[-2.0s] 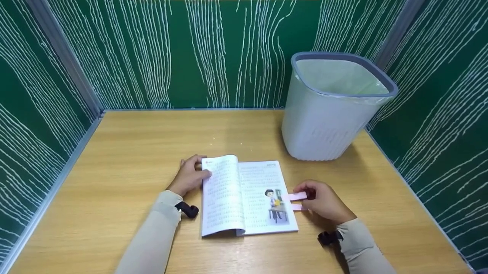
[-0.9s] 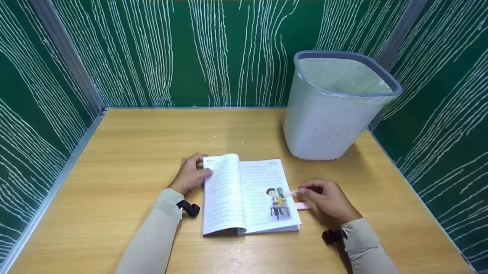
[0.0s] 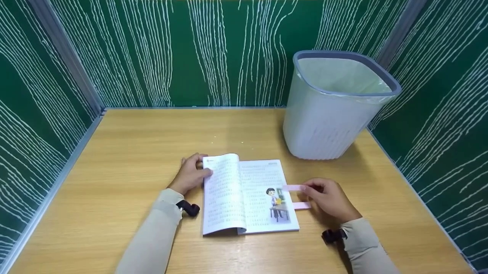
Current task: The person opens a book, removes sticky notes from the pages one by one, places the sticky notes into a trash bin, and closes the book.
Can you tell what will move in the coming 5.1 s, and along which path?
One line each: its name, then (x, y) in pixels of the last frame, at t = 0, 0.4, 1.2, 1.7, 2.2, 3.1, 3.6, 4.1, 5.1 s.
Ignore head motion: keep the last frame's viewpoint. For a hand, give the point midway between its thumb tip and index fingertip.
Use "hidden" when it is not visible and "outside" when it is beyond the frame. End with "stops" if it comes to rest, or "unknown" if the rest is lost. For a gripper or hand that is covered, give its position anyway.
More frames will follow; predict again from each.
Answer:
pink sticky note strip: (294, 187) (294, 186) (300, 172) (307, 154) (318, 127) (333, 89) (343, 84) hidden hidden
right hand: (310, 186) (310, 185) (319, 170) (326, 152) (338, 126) (356, 86) (366, 77) (366, 77) (326, 136)

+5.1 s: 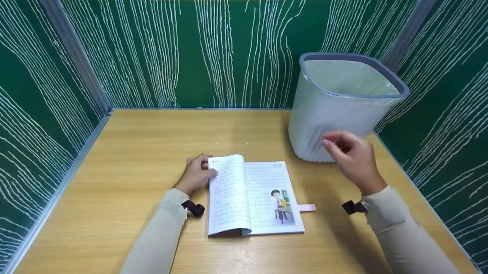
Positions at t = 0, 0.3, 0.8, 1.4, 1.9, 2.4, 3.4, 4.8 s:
pink sticky note strip: (307, 208) (307, 208) (307, 208) (307, 208) hidden hidden hidden (207, 193)
right hand: (332, 139) (322, 151) (307, 179) (304, 197) (307, 202) (308, 205) (305, 203) (246, 192)

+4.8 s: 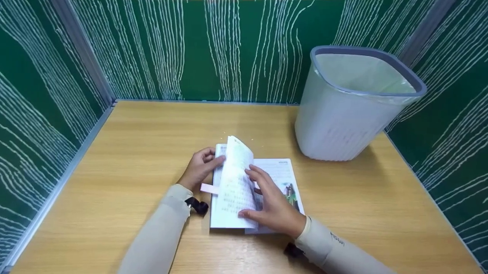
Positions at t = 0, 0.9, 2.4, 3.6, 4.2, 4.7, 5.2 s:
pink sticky note strip: (210, 189) (310, 208) stops
green square sticky note: hidden hidden (276, 203) (292, 180) (302, 145) (316, 121) (334, 96)
right hand: (252, 190) (271, 175) (285, 201) (310, 172) (319, 142) (333, 124) (354, 95)

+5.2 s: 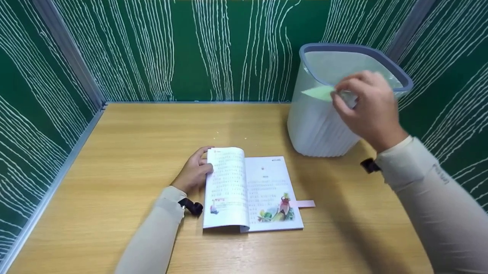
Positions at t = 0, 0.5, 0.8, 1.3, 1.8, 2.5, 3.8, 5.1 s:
green square sticky note: (323, 94) (332, 87) (343, 78) (354, 68) (350, 66) hidden hidden hidden
right hand: (342, 92) (351, 81) (365, 68) (377, 54) (370, 58) (370, 68) (312, 175) (298, 202)

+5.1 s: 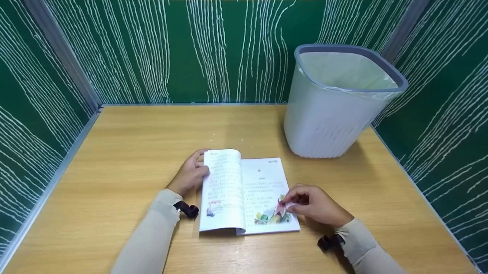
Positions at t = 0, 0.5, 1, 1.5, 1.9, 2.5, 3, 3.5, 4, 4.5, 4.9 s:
pink sticky note strip: (292, 205) (292, 205) (294, 204) (296, 202) (301, 204) (303, 197) (308, 182) (314, 167) (323, 142) (324, 127) (328, 119)
right hand: (295, 203) (297, 203) (301, 203) (302, 200) (303, 197) (303, 186) (311, 171) (315, 155) (325, 130) (328, 117) (333, 105)

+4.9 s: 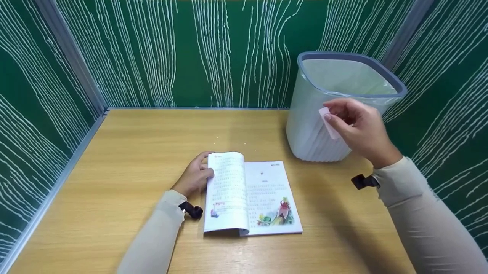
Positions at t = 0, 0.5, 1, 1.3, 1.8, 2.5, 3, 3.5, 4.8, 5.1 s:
pink sticky note strip: (329, 123) (334, 112) (338, 96) (340, 90) (348, 83) (357, 80) (356, 81) hidden hidden hidden
right hand: (334, 110) (345, 101) (349, 84) (351, 79) (358, 71) (371, 66) (370, 66) (374, 64) (301, 178) (299, 181)

